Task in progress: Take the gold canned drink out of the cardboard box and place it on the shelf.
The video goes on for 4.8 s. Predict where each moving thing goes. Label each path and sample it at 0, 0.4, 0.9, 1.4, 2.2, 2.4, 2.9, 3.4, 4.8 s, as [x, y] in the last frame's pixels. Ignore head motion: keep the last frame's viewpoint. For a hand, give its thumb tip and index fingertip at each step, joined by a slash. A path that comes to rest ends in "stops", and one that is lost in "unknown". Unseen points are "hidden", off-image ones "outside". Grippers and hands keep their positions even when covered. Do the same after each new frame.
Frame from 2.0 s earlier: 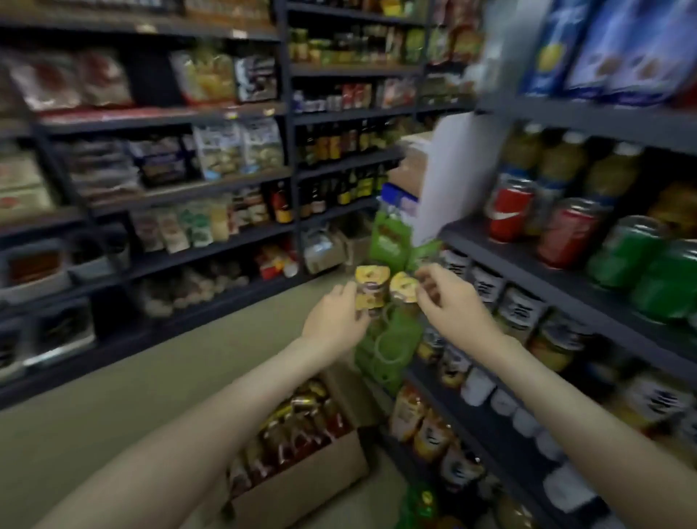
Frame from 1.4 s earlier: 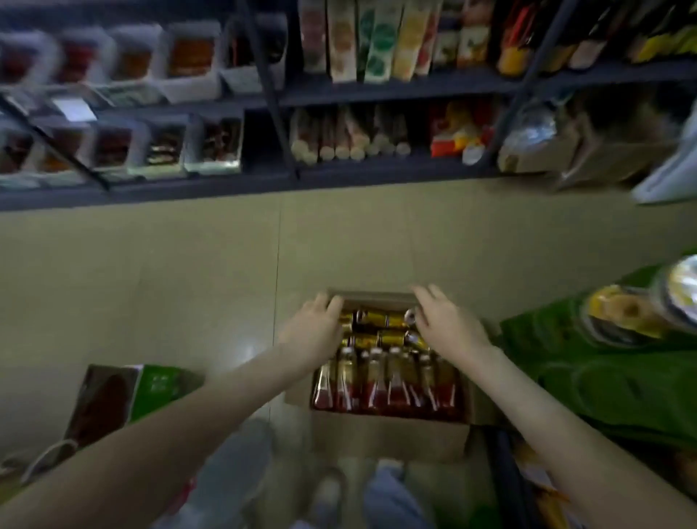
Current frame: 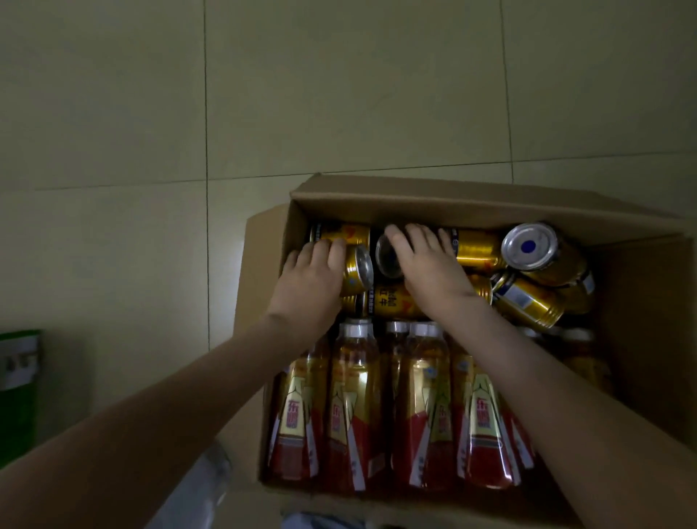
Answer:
left hand: [339, 293]/[340, 232] [442, 421]/outside unknown

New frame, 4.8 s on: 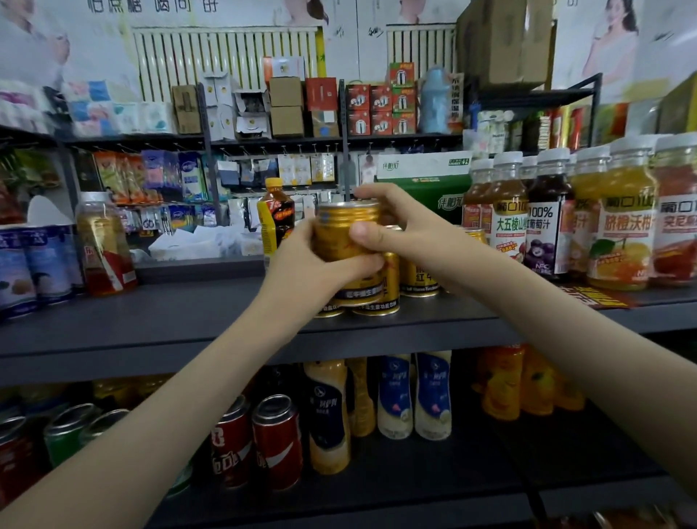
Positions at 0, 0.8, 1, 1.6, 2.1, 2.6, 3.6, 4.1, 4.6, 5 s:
gold Red Bull can: [351, 251] [436, 272] stops
gold Red Bull can: [379, 292] [379, 276] [380, 276] [384, 275] [377, 274] stops
left hand: [384, 261]/[352, 218] [406, 257]/[385, 234] [406, 259]/[384, 234] [404, 267]/[380, 231] [301, 383]/[287, 351] unknown
right hand: [338, 229]/[350, 190] [410, 270]/[431, 221] [430, 280]/[435, 230] [426, 279]/[433, 240] [309, 382]/[293, 337] outside outside outside outside outside

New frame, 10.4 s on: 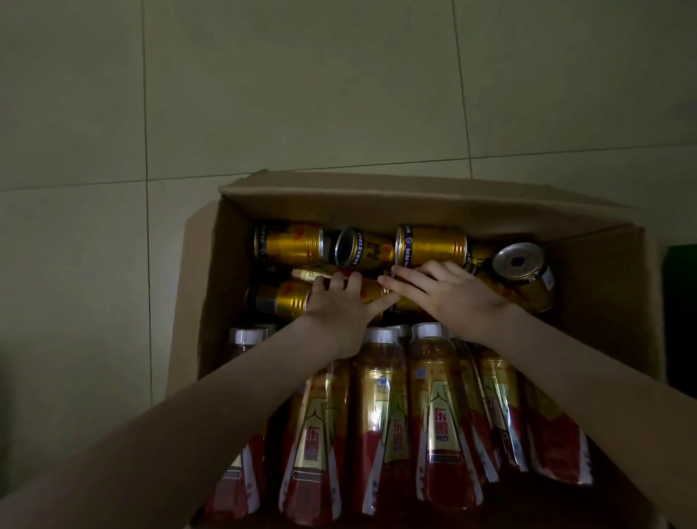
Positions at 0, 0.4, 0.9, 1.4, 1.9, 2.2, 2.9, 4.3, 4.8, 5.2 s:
gold Red Bull can: [419, 294] [419, 295] [446, 293] hidden hidden hidden hidden hidden hidden hidden
left hand: [355, 330]/[398, 278] [367, 328]/[391, 296] [350, 316]/[396, 283] unknown
right hand: [435, 310]/[379, 269] [457, 328]/[401, 279] [471, 339]/[434, 284] unknown

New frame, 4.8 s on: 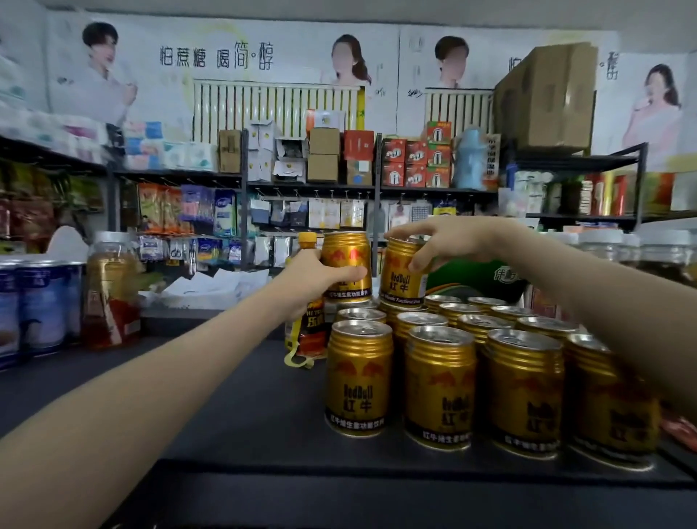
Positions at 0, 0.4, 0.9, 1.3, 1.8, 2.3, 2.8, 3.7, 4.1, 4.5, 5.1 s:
gold Red Bull can: [346, 267] [357, 270] stops
left hand: [369, 275]/[354, 258] [382, 280]/[363, 263] [384, 283]/[357, 261] [384, 282]/[344, 214] [369, 275]/[365, 223] outside unknown
right hand: [409, 270]/[383, 235] [391, 271]/[386, 235] [391, 271]/[384, 243] [397, 290]/[384, 230] [392, 264]/[374, 218] outside unknown

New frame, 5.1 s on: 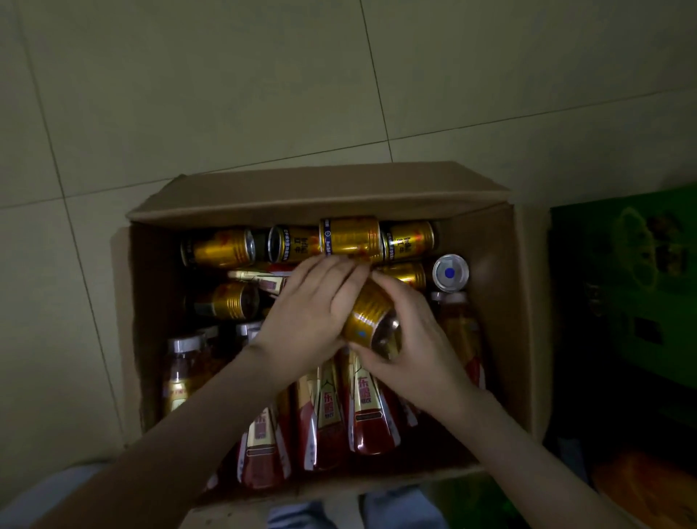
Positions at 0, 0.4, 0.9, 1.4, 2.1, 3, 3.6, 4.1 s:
gold Red Bull can: [368, 313] [285, 292] [282, 296] hidden hidden hidden hidden hidden
gold Red Bull can: [450, 274] [435, 270] [441, 275] hidden hidden hidden hidden hidden
left hand: [354, 331]/[360, 267] [310, 316]/[270, 276] [320, 320]/[284, 288] unknown
right hand: [348, 350]/[366, 269] [427, 283]/[433, 241] [447, 305]/[459, 260] unknown

